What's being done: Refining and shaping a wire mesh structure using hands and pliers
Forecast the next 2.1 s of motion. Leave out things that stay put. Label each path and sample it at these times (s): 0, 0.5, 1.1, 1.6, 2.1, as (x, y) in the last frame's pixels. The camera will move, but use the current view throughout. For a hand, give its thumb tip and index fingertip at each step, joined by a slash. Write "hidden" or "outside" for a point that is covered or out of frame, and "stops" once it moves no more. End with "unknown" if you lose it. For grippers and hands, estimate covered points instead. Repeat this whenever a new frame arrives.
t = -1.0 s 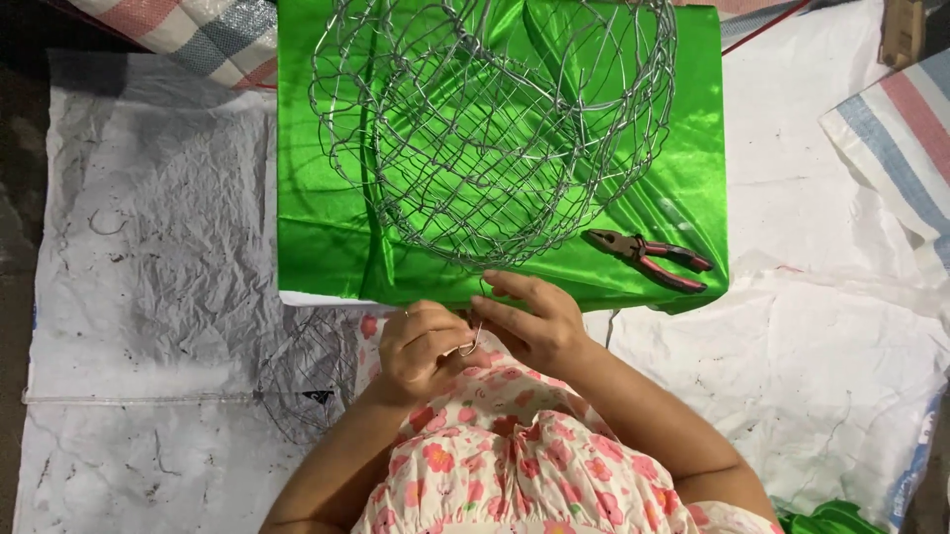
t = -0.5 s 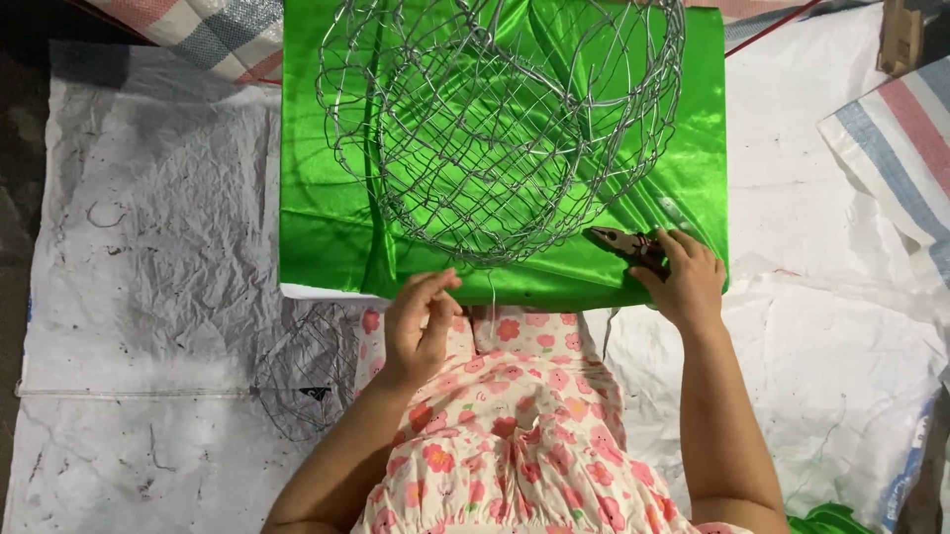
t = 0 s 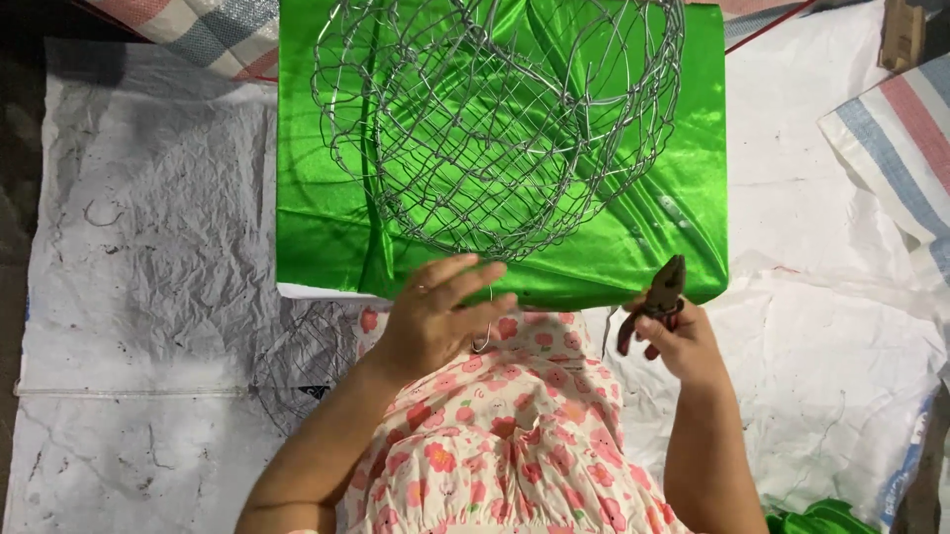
red and black pliers: (659, 301) (639, 354) (616, 360) (627, 354) (634, 346)
wire mesh basket: (494, 119) (516, 117) (529, 120) stops
left hand: (496, 328)/(506, 297) (622, 319)/(652, 291) (620, 297)/(637, 305) (626, 291)/(640, 302) (624, 286)/(643, 297)
right hand: (637, 315)/(633, 307) (612, 375)/(593, 359) (576, 376)/(585, 354) (590, 366)/(601, 343) (603, 350)/(624, 327)

